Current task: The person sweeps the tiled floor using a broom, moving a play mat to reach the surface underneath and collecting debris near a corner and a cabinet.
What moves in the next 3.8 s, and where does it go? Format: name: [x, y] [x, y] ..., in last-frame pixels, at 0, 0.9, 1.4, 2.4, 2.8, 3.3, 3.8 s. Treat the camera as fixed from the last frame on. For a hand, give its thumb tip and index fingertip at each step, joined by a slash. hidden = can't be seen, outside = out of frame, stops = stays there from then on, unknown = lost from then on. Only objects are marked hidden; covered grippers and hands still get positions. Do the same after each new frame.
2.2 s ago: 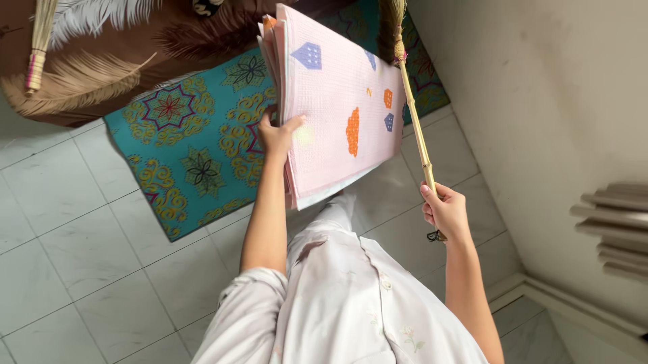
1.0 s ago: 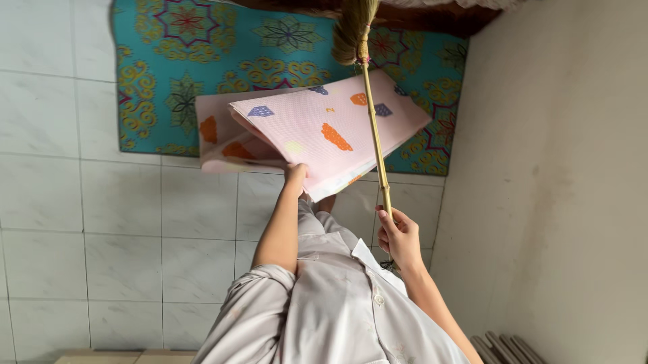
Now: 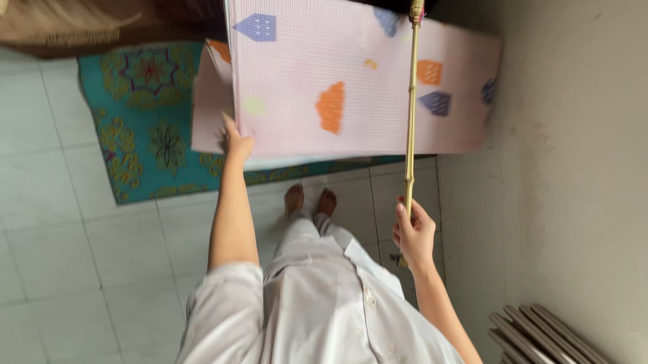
grass broom with bamboo handle: [414, 61] [245, 130] [166, 175] [78, 192] [53, 105] outside [15, 89]
folded pink play mat: [349, 89] [291, 112] stops
left hand: [251, 140]/[229, 120] [250, 201]/[246, 192] [186, 260]/[187, 252] [120, 262]/[124, 255] [64, 220]/[70, 213] [47, 230]/[54, 223] outside
right hand: [398, 207]/[396, 199] [324, 208]/[321, 207] [217, 203]/[219, 206] [129, 191]/[130, 195] [147, 159]/[151, 149] [61, 150]/[68, 150] [61, 120]/[80, 132]

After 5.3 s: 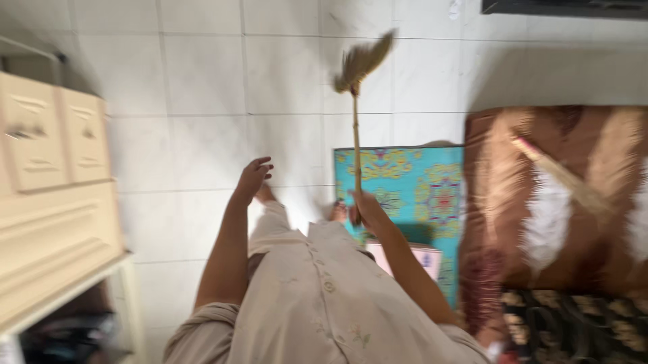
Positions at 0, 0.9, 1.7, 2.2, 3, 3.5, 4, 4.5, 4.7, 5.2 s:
grass broom with bamboo handle: [355, 106] [289, 112] [116, 163] [245, 33] outside outside outside outside outside outside
left hand: [267, 167]/[270, 158] [143, 155]/[151, 147] [116, 137]/[125, 131] [65, 88]/[76, 82] outside outside outside outside outside outside
right hand: [352, 192]/[350, 196] [303, 162]/[305, 161] [174, 170]/[174, 177] [257, 74]/[260, 77] [32, 33]/[32, 38] outside outside outside outside outside

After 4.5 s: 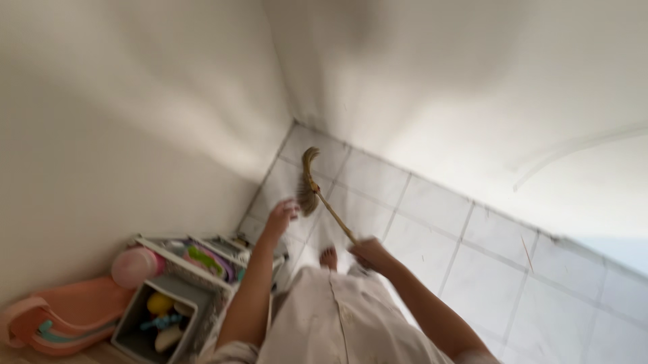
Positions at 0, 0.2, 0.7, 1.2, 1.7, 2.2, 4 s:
grass broom with bamboo handle: [321, 197] [310, 150] [325, 52] [337, 144] [334, 103] [329, 155] [320, 6]
left hand: [295, 206]/[296, 197] [288, 203]/[290, 195] [298, 192]/[301, 182] [298, 203]/[299, 194] [296, 206]/[298, 197] [292, 203]/[292, 193] [390, 206]/[383, 193]
right hand: [351, 247]/[354, 256] [406, 252]/[401, 253] [377, 217]/[374, 212] [393, 233]/[398, 238] [406, 243]/[411, 248] [389, 226]/[400, 246] [396, 199]/[395, 202]

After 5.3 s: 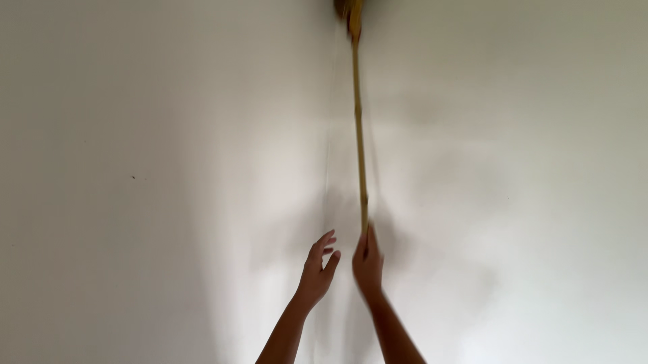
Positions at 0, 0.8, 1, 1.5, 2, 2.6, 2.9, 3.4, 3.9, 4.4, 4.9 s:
grass broom with bamboo handle: [355, 56] [352, 144] [348, 185] [294, 239] [331, 180] [331, 197] [323, 185] [368, 215] [326, 194] [396, 230] [418, 239]
left hand: [339, 253]/[333, 232] [324, 201]/[319, 184] [313, 213]/[308, 198] [291, 232]/[287, 220] [278, 225]/[277, 217] [291, 208]/[292, 202] [286, 217]/[290, 209] [291, 214]/[295, 209] [300, 204]/[304, 200] [315, 182]/[318, 178] [358, 177]/[364, 176]
right hand: [362, 234]/[367, 217] [381, 280]/[383, 292] [382, 289]/[387, 301] [357, 308]/[352, 317] [329, 219]/[327, 221] [320, 227]/[321, 230] [298, 249]/[300, 250] [354, 251]/[355, 254] [296, 246]/[295, 248] [393, 266]/[393, 268] [360, 258]/[362, 264]

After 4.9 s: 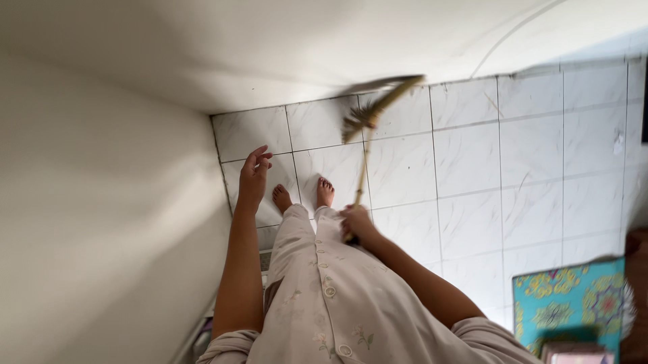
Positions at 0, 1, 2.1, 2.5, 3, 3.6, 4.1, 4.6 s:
grass broom with bamboo handle: [369, 140] [385, 135] [378, 151] [451, 148] [404, 177] [498, 144] [423, 149] [554, 134]
left hand: [265, 160]/[267, 148] [230, 154]/[236, 144] [272, 141]/[276, 133] [311, 140]/[316, 132] [369, 137]/[372, 130] [431, 116]/[433, 112] [466, 114]/[467, 110] [502, 125]/[500, 121]
right hand: [342, 211]/[347, 210] [365, 180]/[364, 182] [383, 199]/[385, 205] [410, 217]/[407, 223] [397, 226]/[394, 230] [453, 216]/[446, 216] [421, 176]/[418, 181] [516, 163]/[514, 166]

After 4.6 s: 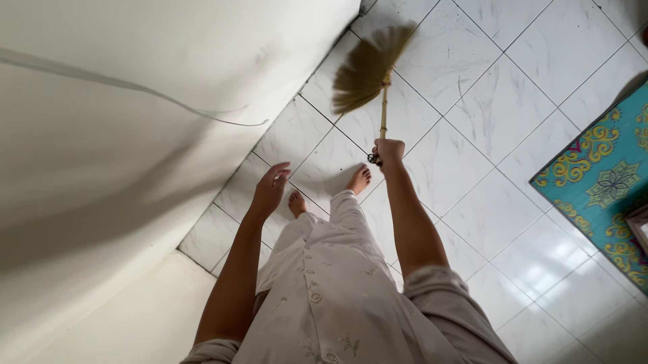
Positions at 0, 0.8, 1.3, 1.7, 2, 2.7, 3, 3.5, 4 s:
grass broom with bamboo handle: [386, 91] [373, 138] [402, 77] [338, 153] [410, 108] [352, 46] [435, 21] [418, 27] [436, 11]
left hand: [284, 175]/[287, 166] [316, 148]/[319, 137] [308, 148]/[312, 137] [314, 139]/[318, 129] [310, 139]/[315, 128] [341, 58]/[346, 49] [334, 37]/[339, 30] [351, 27]/[358, 20] [382, 28]/[386, 25]
right hand: [374, 144]/[375, 149] [400, 197]/[401, 190] [402, 200]/[412, 179] [377, 210]/[374, 198] [424, 168]/[426, 160] [372, 129]/[368, 128] [409, 102]/[410, 97] [407, 80]/[408, 86] [442, 131]/[445, 122]

